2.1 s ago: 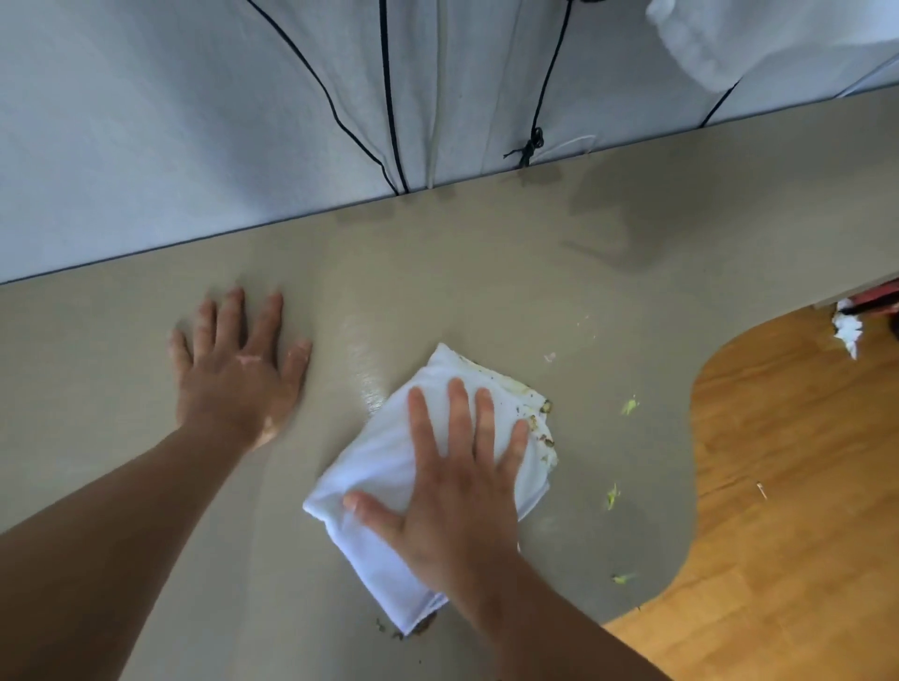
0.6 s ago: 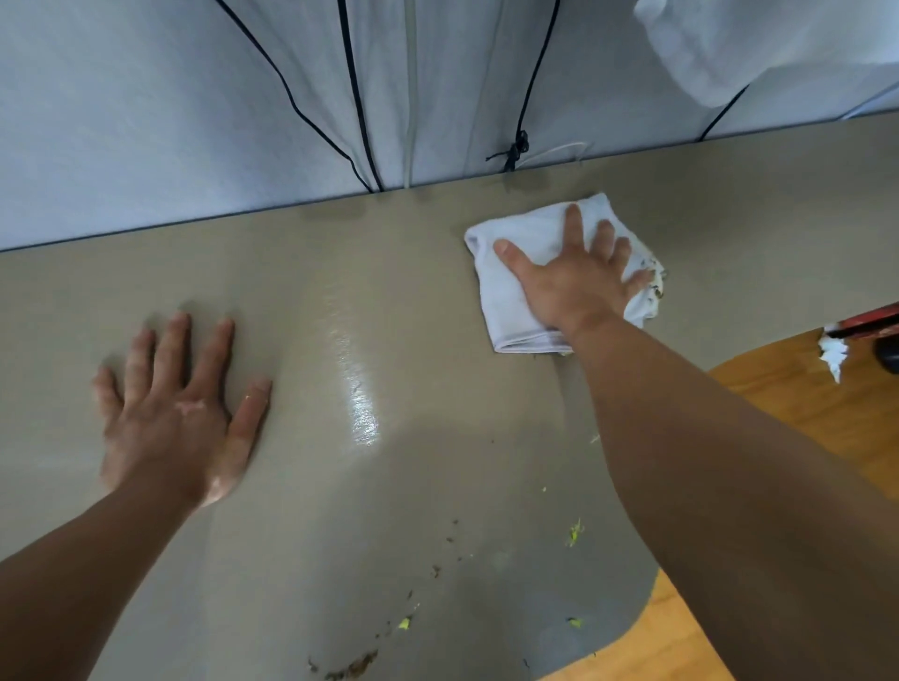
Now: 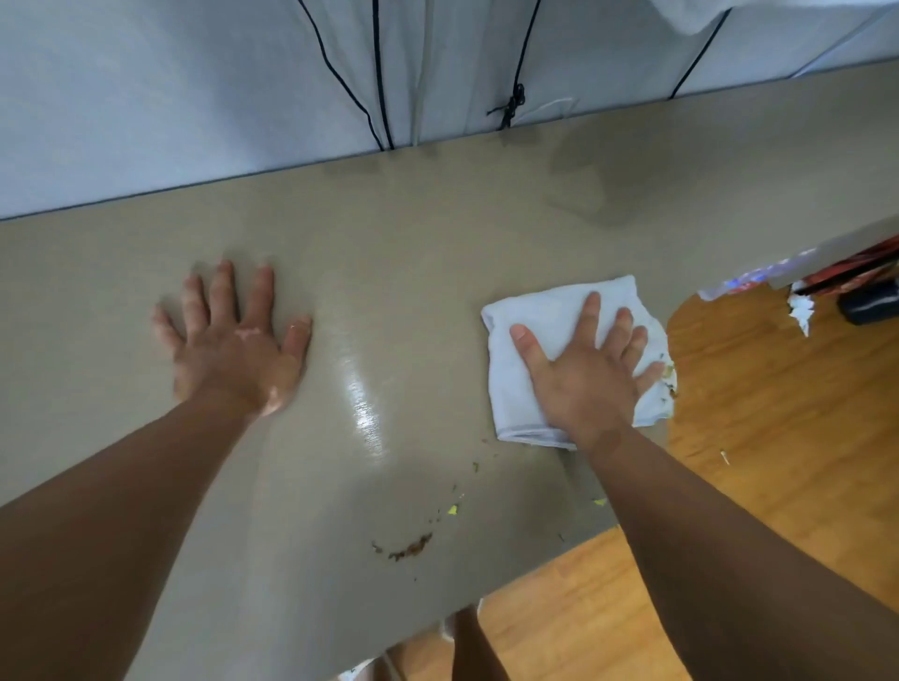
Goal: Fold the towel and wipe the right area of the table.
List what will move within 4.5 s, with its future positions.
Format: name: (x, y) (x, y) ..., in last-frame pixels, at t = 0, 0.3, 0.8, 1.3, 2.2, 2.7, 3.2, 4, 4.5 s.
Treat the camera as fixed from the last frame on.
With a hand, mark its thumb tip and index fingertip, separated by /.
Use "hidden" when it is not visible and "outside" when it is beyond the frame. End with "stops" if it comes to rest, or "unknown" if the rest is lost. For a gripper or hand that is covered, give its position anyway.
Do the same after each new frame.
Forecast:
stained white towel: (579, 362) (403, 506) (592, 464) (613, 474) (368, 601) (656, 474) outside outside outside
left hand: (300, 317)/(260, 268) (276, 364)/(266, 318) (355, 424)/(330, 375) (345, 425)/(330, 379) (112, 667)/(136, 600) (425, 611)/(402, 546) outside/(878, 527) outside outside
right hand: (523, 326)/(600, 296) (319, 516)/(402, 430) (538, 486)/(562, 410) (576, 458)/(616, 413) (365, 657)/(302, 625) (672, 514)/(598, 472) outside/(871, 484) outside outside

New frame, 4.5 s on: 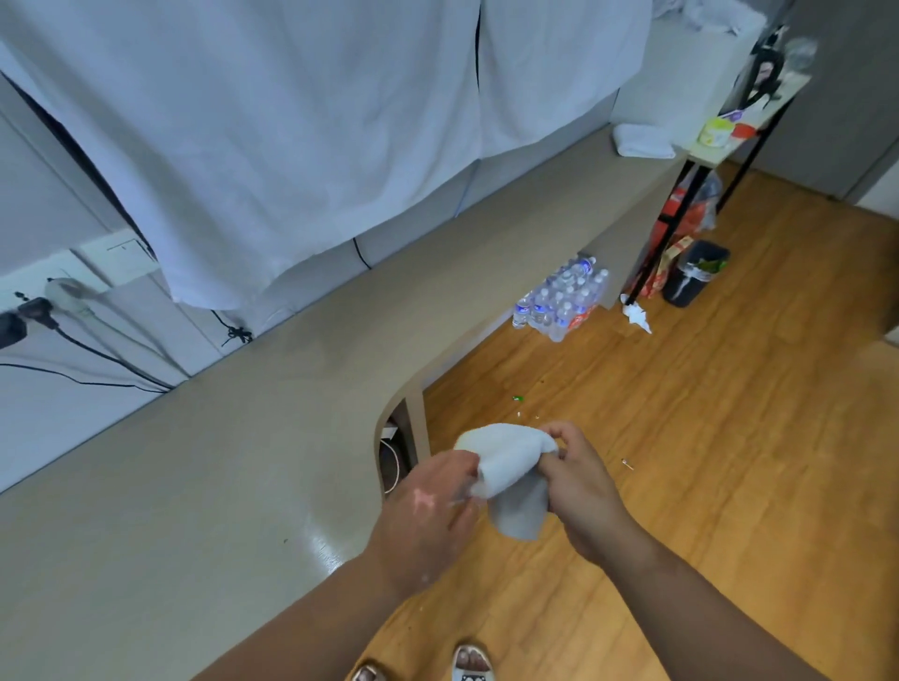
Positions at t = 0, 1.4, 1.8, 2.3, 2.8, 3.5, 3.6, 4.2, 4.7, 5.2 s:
stained white towel: (510, 472) (335, 547) (285, 476) (357, 558) (418, 339) (349, 330) (362, 354) (474, 298) (392, 397) (462, 395)
left hand: (476, 498)/(480, 469) (261, 547)/(318, 542) (198, 579)/(184, 546) (225, 564)/(218, 533) (333, 431)/(316, 416) (330, 404)/(302, 392) (330, 401)/(299, 389) (339, 410)/(308, 398) (327, 444)/(306, 420) (416, 402)/(412, 404)
right hand: (530, 452)/(527, 442) (332, 573)/(299, 500) (304, 494)/(260, 467) (392, 559)/(335, 563) (419, 342)/(397, 316) (371, 338)/(335, 328) (392, 360)/(349, 355) (478, 306)/(460, 285) (419, 415)/(383, 390) (472, 407)/(440, 372)

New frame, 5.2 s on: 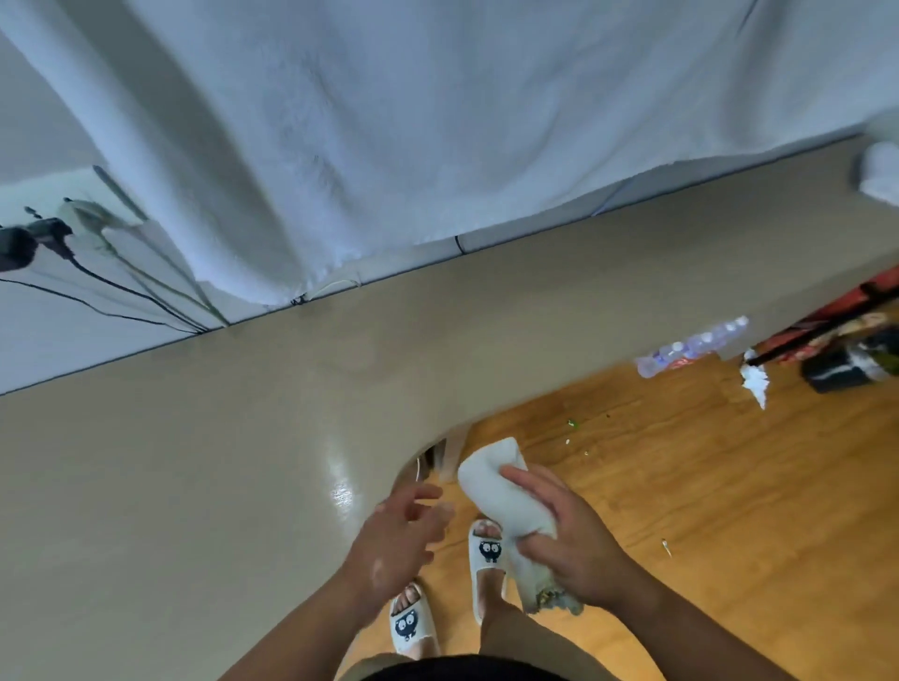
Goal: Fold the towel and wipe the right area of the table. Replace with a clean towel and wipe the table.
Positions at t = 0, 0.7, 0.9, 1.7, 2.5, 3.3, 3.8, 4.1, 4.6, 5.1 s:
stained white towel: (514, 520) (828, 522) outside outside outside (851, 208) (839, 207) (831, 181) (827, 174) (827, 174)
clean white towel: (881, 173) (881, 173) (881, 173) (881, 173) (881, 173) (895, 190) outside outside outside outside
left hand: (450, 506)/(447, 498) (864, 503)/(853, 454) outside outside outside (890, 208)/(860, 188) (877, 205)/(846, 185) (865, 178)/(840, 157) outside outside
right hand: (521, 543)/(497, 470) outside/(897, 467) outside outside outside outside/(870, 160) outside outside outside outside

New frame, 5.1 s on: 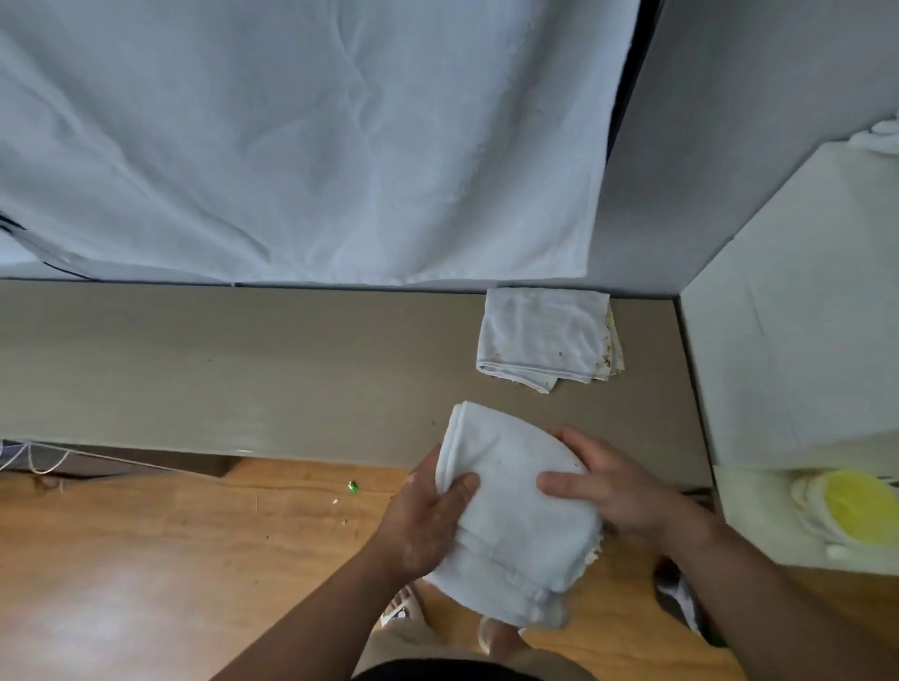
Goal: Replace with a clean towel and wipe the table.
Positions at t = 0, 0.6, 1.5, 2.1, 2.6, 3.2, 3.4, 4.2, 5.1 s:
clean white towel: (514, 513) (425, 543) (497, 504) (590, 539) (608, 453) (481, 443) (411, 441) (272, 544) (383, 488)
left hand: (475, 471)/(477, 452) (390, 471)/(402, 501) (472, 486)/(479, 472) (562, 522)/(553, 494) (421, 396)/(420, 381) (285, 419)/(287, 389) (276, 409)/(287, 382) (244, 527)/(260, 494) (346, 448)/(343, 436)
right hand: (535, 481)/(527, 446) (455, 513)/(456, 461) (540, 490)/(544, 466) (625, 532)/(657, 517) (569, 439)/(612, 403) (461, 420)/(495, 410) (392, 422)/(417, 405) (282, 486)/(242, 552) (389, 460)/(417, 457)

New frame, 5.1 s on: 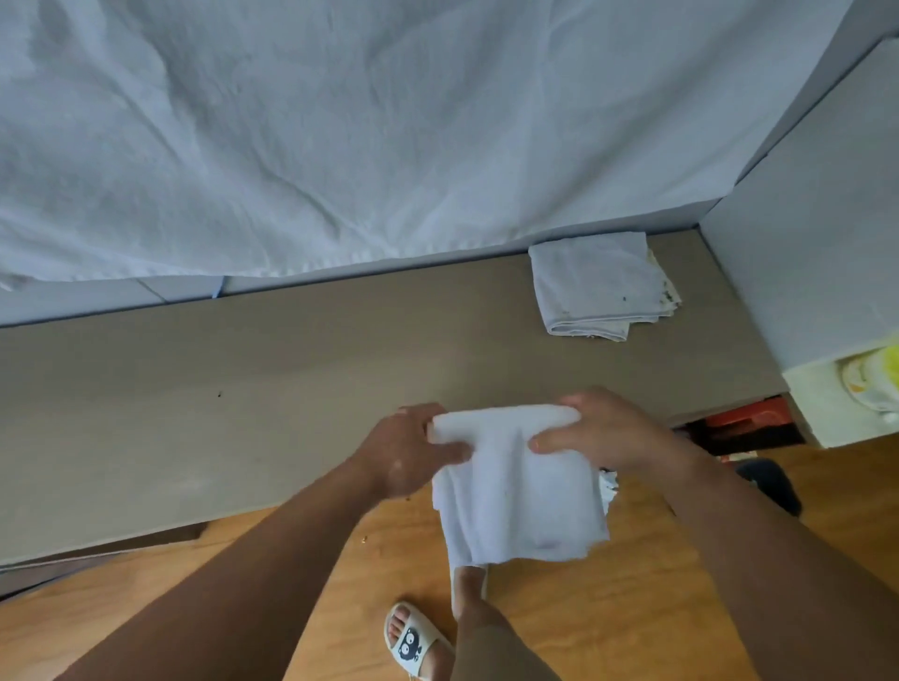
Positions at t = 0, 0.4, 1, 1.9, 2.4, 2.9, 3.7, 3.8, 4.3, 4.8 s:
clean white towel: (517, 483) (491, 424) (482, 303) (437, 342) (296, 330) (201, 389) (341, 361) (280, 373) (401, 413) (226, 508)
left hand: (469, 450)/(454, 439) (376, 413)/(371, 384) (160, 466)/(115, 434) (135, 451)/(110, 416) (132, 451)/(112, 415) (100, 457)/(76, 424) (98, 451)/(83, 418) stops
right hand: (529, 449)/(546, 438) (436, 435)/(477, 377) (454, 279)/(487, 258) (406, 328)/(423, 301) (259, 320)/(290, 289) (154, 402)/(165, 367) (299, 344)/(330, 320) (231, 365)/(263, 332) (370, 397)/(393, 369) (181, 512)/(216, 454)

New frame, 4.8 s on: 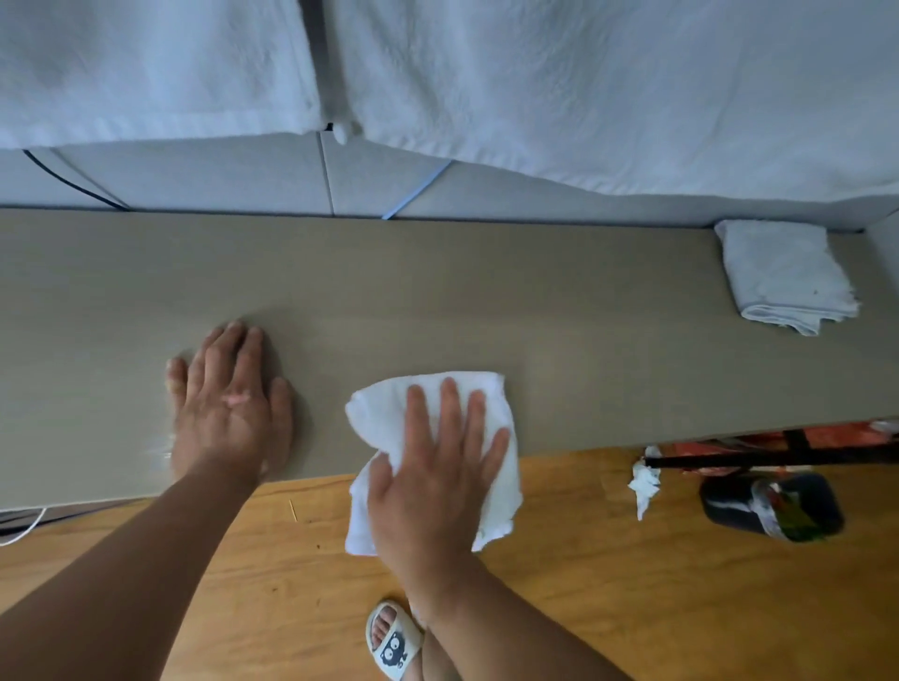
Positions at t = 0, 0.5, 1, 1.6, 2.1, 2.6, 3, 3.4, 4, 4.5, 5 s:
clean white towel: (434, 461) (559, 433) (353, 443) (285, 451) (165, 472) (331, 326) (347, 276) (142, 395) (229, 273) (102, 434) (101, 299)
left hand: (275, 381)/(247, 338) (85, 392)/(48, 361) (55, 385)/(7, 351) outside outside outside outside outside outside outside outside
right hand: (387, 459)/(414, 398) (522, 443)/(529, 388) (297, 457)/(334, 385) (234, 454)/(270, 389) (98, 458)/(176, 398) (295, 300)/(335, 270) (314, 229)/(350, 228) (85, 402)/(114, 337) (177, 249)/(223, 229) (46, 456)/(57, 386) (29, 274)/(89, 253)

